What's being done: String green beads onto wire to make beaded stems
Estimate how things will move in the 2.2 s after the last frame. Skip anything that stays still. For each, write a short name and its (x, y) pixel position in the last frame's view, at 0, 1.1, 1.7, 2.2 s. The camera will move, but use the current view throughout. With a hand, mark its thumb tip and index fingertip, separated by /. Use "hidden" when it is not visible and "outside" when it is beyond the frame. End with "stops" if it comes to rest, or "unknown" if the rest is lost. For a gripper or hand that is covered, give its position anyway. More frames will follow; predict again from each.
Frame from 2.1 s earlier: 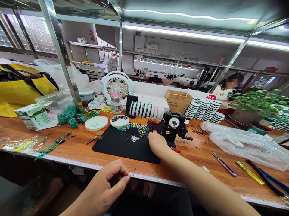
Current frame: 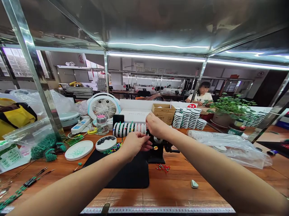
left hand: (150, 137)/(149, 139) (145, 139)/(146, 143) (146, 141)/(147, 144) (145, 142)/(146, 144)

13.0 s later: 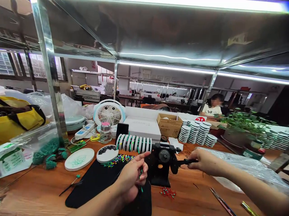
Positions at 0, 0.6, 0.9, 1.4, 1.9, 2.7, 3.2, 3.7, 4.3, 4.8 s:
black winder crank handle: (190, 161) (183, 152) stops
thin beaded line with red tip: (141, 174) (145, 160) (147, 165) (148, 159) (148, 156) (143, 154) (147, 149) (144, 151) (150, 142) (149, 140)
left hand: (145, 160)/(149, 154) (150, 163)/(153, 167) (150, 169)/(154, 170) (153, 162)/(159, 162) (151, 158)/(158, 168) (145, 149)/(148, 156) (144, 148)/(148, 158) (145, 169)/(139, 174) (147, 150)/(152, 146) (143, 141)/(148, 135)
right hand: (190, 165)/(192, 166) (148, 155)/(144, 137) (147, 154)/(143, 137) (142, 141)/(145, 144) (142, 142)/(147, 144) unknown

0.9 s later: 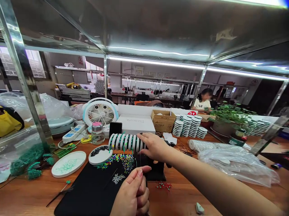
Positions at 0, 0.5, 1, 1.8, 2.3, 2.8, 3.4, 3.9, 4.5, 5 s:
thin beaded line with red tip: (140, 164) (142, 157) (142, 155) (137, 153) (141, 147) (139, 149) (144, 139) stops
left hand: (144, 167)/(148, 168) (147, 159)/(153, 159) (145, 156)/(152, 165) (139, 147)/(142, 153) (138, 146)/(142, 156) (140, 168)/(134, 173) (141, 148)/(146, 143) (136, 139)/(142, 133) (134, 150)/(143, 152) (132, 157)/(142, 158)
right hand: (141, 151)/(137, 135) (135, 139)/(139, 142) (136, 140)/(141, 141) unknown

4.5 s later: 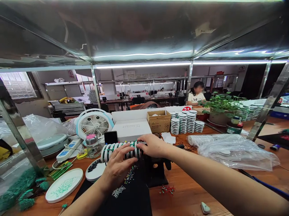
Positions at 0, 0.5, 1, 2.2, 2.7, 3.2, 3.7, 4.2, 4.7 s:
left hand: (129, 160)/(137, 160) (126, 167)/(136, 167) (127, 166)/(137, 166) (136, 141)/(132, 141) (136, 142)/(132, 141) stops
right hand: (137, 145)/(136, 144) (137, 145)/(139, 147) (137, 141)/(140, 147) (139, 159)/(137, 159) (138, 155)/(138, 157) (137, 153)/(134, 156) (133, 155)/(133, 157) (133, 158)/(134, 158) (133, 159)/(134, 158)

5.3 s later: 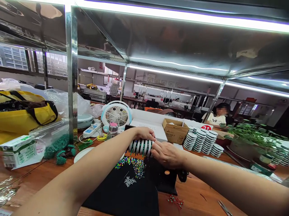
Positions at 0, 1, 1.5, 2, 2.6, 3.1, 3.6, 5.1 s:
right hand: (156, 155)/(155, 155) (141, 188)/(139, 184) (151, 181)/(145, 179) (153, 153)/(151, 155) (148, 182)/(143, 184) (135, 168)/(133, 169) (134, 163)/(130, 163) (157, 136)/(158, 138)

